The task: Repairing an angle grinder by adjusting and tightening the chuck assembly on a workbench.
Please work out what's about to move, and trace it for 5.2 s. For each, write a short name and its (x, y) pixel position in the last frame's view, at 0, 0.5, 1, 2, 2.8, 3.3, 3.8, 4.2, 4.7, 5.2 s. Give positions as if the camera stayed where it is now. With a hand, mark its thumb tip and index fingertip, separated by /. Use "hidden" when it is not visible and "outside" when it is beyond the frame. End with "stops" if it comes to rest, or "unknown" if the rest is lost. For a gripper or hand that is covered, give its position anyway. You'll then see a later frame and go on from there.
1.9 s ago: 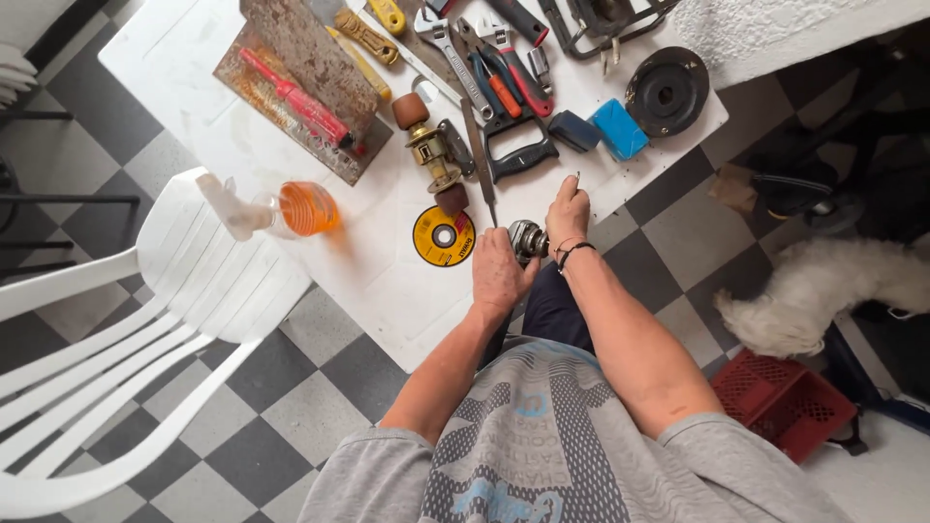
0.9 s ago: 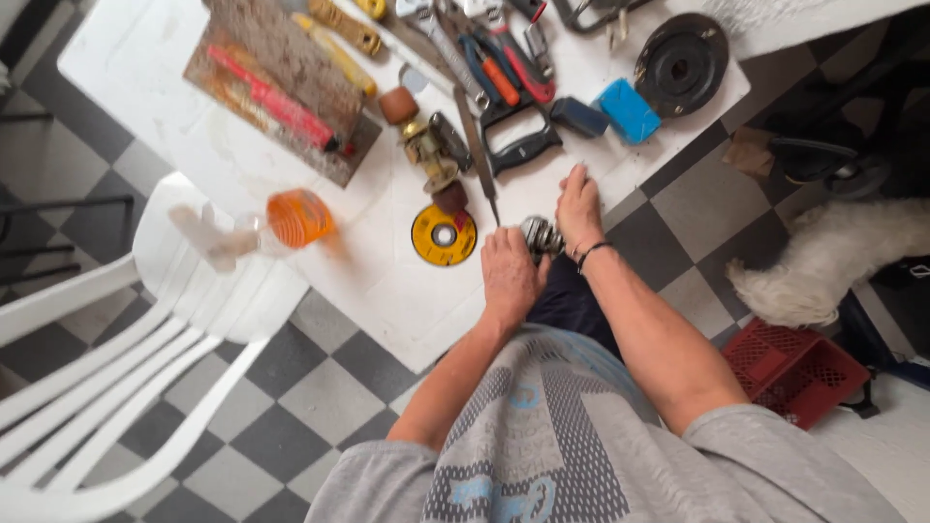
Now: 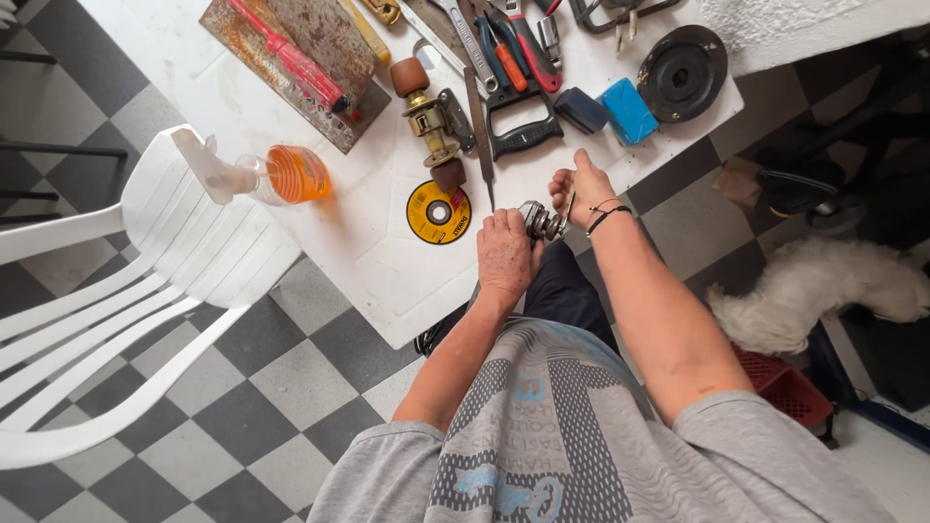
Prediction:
dark angle grinder with metal head: (535, 219) (533, 220) (531, 220) (531, 216) (530, 216) (544, 213) (575, 235) (553, 231) (538, 204) (539, 198)
small open-ended metal wrench: (568, 206) (573, 198) (563, 221) (563, 224) (566, 228) (599, 221) (637, 214) (629, 189) (615, 236) (567, 237)
left hand: (540, 249)/(519, 223) (539, 247)/(515, 220) (536, 246)/(513, 219) (539, 248)/(517, 221) (539, 246)/(514, 219) (550, 242)/(529, 218) (561, 260)/(560, 227) (541, 250)/(542, 224) (546, 235)/(527, 193) (546, 229)/(527, 187)
right hand: (579, 153)/(556, 176) (594, 158)/(574, 169) (607, 155)/(581, 170) (598, 147)/(575, 171) (590, 145)/(570, 172) (614, 148)/(592, 171) (649, 208)/(630, 225) (654, 196)/(661, 196) (632, 273)/(620, 242) (575, 244)/(556, 261)

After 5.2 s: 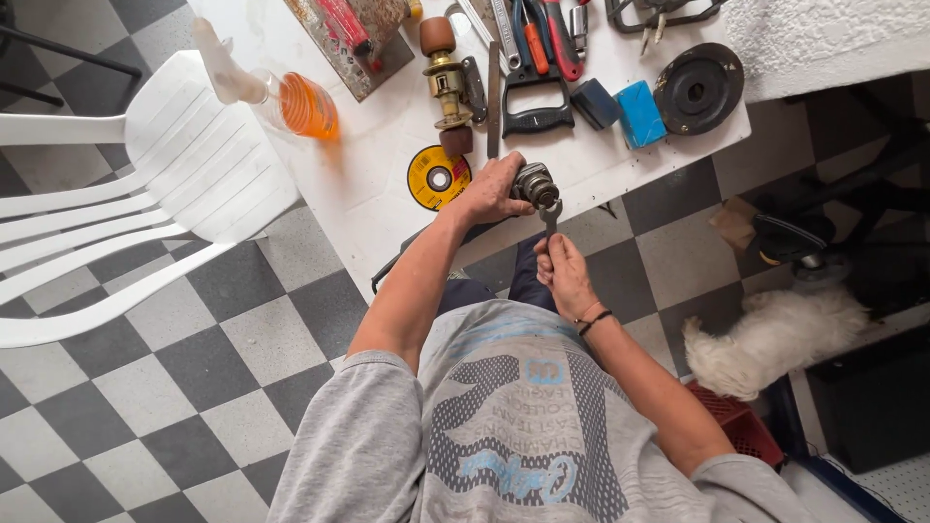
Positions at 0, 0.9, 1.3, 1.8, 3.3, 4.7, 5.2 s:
small open-ended metal wrench: (551, 227) (546, 219) (554, 220) (569, 222) (550, 218) (542, 195) (544, 195)
left hand: (533, 216)/(522, 172) (537, 215)/(523, 173) (535, 221)/(520, 177) (532, 224)/(523, 183) (535, 204)/(513, 174) (519, 193)/(505, 176) (531, 202)/(508, 180)
right hand: (557, 234)/(535, 249) (549, 227)/(526, 244) (559, 217)/(544, 241) (572, 218)/(580, 233) (550, 220)/(541, 246) (516, 189)/(546, 185) (524, 190)/(550, 187)

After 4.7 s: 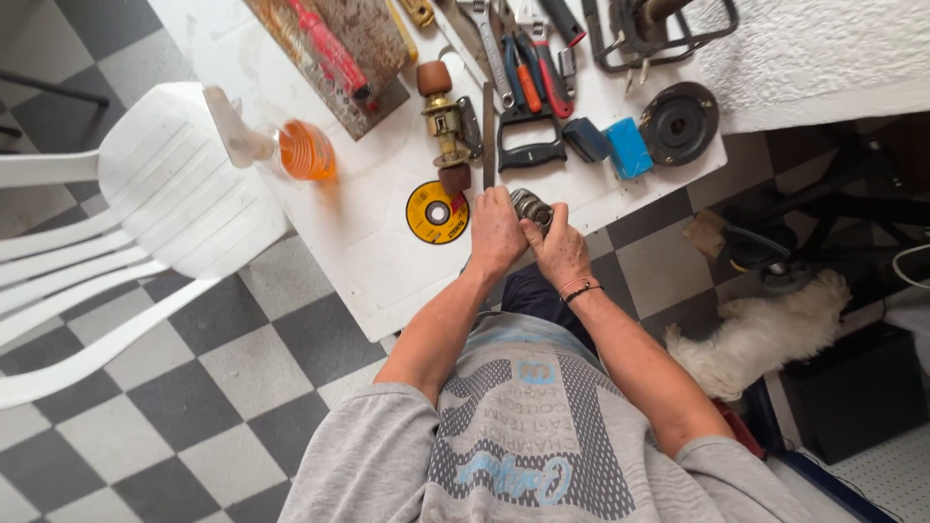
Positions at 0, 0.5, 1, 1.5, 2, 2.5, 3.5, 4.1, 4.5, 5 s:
dark angle grinder with metal head: (526, 206) (528, 206) (530, 208) (532, 243) (526, 293) (531, 289) (528, 297) (534, 300) (521, 311) (525, 314)
small open-ended metal wrench: (545, 225) (547, 225) hidden hidden hidden hidden (571, 248) (570, 255) (566, 267) (562, 264)
left hand: (521, 223)/(507, 207) (531, 230)/(509, 210) (525, 226)/(511, 208) (537, 251)/(513, 243) (562, 252)/(528, 247) (560, 249)/(534, 248) (562, 258)/(531, 249) (575, 264)/(530, 246) (560, 273)/(519, 258) (566, 274)/(524, 260)
right hand: (521, 221)/(547, 215) (528, 222)/(551, 216) (524, 223)/(553, 225) (533, 242)/(555, 260) (552, 230)/(558, 266) (564, 216)/(551, 255) (572, 255)/(579, 265) (566, 263)/(577, 274) (561, 273)/(569, 284) (560, 272)/(566, 283)

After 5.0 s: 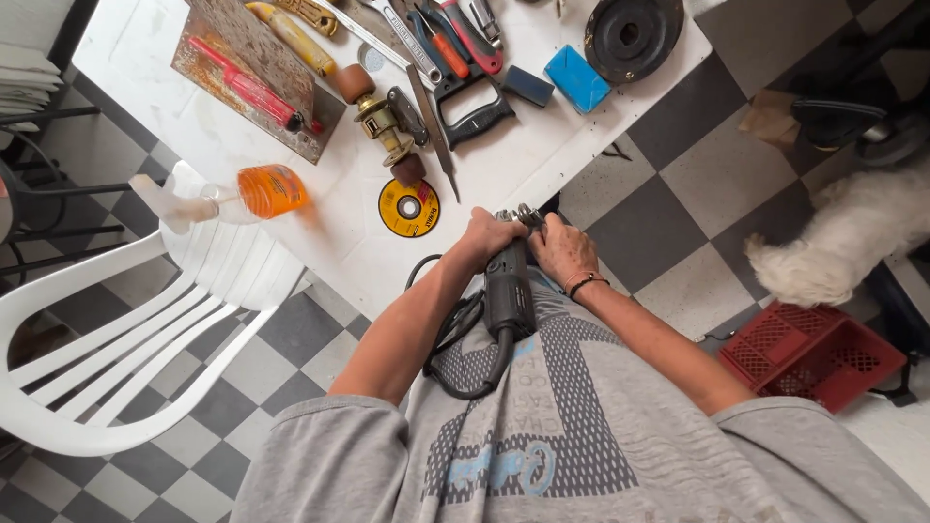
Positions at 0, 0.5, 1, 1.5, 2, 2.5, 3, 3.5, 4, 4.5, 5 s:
dark angle grinder with metal head: (507, 283) (499, 281) (504, 285) (515, 285) (523, 288) (526, 278) (483, 290) (503, 281) (509, 284) (491, 288) (486, 284)
small open-ended metal wrench: (538, 222) (534, 217) (533, 221) (534, 220) (541, 226) (536, 218) (535, 224) (537, 225) (540, 221) (544, 223) (529, 201)
left hand: (536, 234)/(498, 228) (521, 227)/(498, 231) (525, 230)/(493, 231) (525, 226)/(498, 232) (529, 231)/(496, 226) (527, 223)/(497, 226) (521, 238)/(492, 228) (522, 230)/(490, 227) (529, 229)/(498, 229) (523, 225)/(503, 225) (515, 229)/(492, 228)
right hand: (537, 232)/(549, 240) (533, 226)/(546, 231) (539, 236)/(544, 235) (537, 233)/(543, 226) (537, 236)/(547, 236) (534, 226)/(546, 235) (525, 233)/(539, 244) (535, 237)/(546, 240) (540, 236)/(549, 238) (543, 230)/(552, 231) (534, 216)/(532, 213)

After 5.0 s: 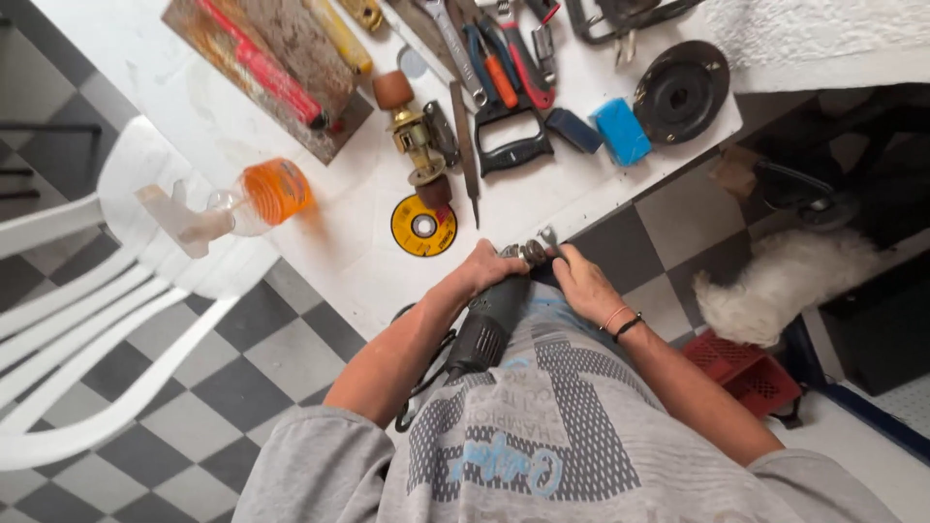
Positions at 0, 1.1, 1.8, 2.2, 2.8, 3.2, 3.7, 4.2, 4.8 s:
dark angle grinder with metal head: (491, 315) (510, 334) (506, 330) (534, 240) (533, 243) stops
small open-ended metal wrench: (552, 244) (563, 259) (559, 246) (559, 248) (553, 255) (548, 260) stops
left hand: (531, 267)/(501, 257) (541, 280)/(508, 260) (537, 261)/(512, 238) (529, 265)/(521, 242) (532, 265)/(523, 251) (530, 266)/(519, 253) (524, 263)/(509, 244) stops
right hand: (558, 262)/(552, 255) (566, 277)/(575, 300) (564, 256)/(573, 277) (553, 269)/(558, 266) (538, 282)/(547, 271) (537, 283)/(545, 274) (530, 275)/(536, 270) (532, 274)/(536, 261) (534, 267)/(524, 271)

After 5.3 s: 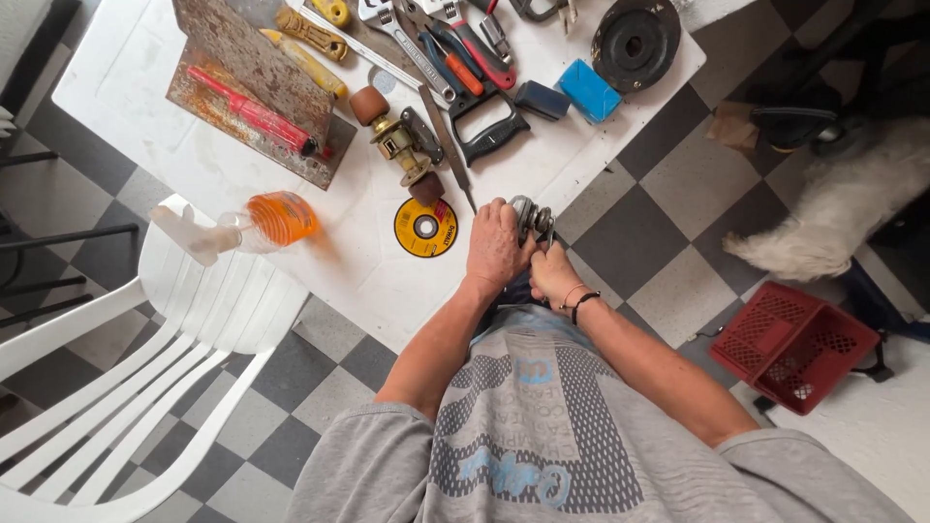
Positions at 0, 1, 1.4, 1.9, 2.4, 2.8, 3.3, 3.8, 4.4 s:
dark angle grinder with metal head: (525, 218) (515, 215) (514, 214) (514, 212) (517, 209) (515, 208) (513, 207) (516, 228) (516, 247)
small open-ended metal wrench: (549, 237) (549, 220) (545, 218) (547, 221) (548, 216) (546, 211) (542, 212) (540, 213) (540, 233)
left hand: (529, 238)/(511, 227) (525, 230)/(503, 224) (525, 227)/(502, 221) (527, 224)/(501, 218) (530, 220)/(507, 218) (525, 210)/(503, 212) (519, 195)/(495, 205) (523, 199)/(513, 180) (522, 218)/(518, 209)
right hand: (535, 255)/(531, 254) (547, 239)/(545, 236) (539, 232)/(541, 233) (538, 236)/(544, 239) (532, 240)/(538, 238) (536, 235)/(541, 236) (535, 231)/(540, 234) (533, 232)/(537, 235) (529, 252)/(530, 254)

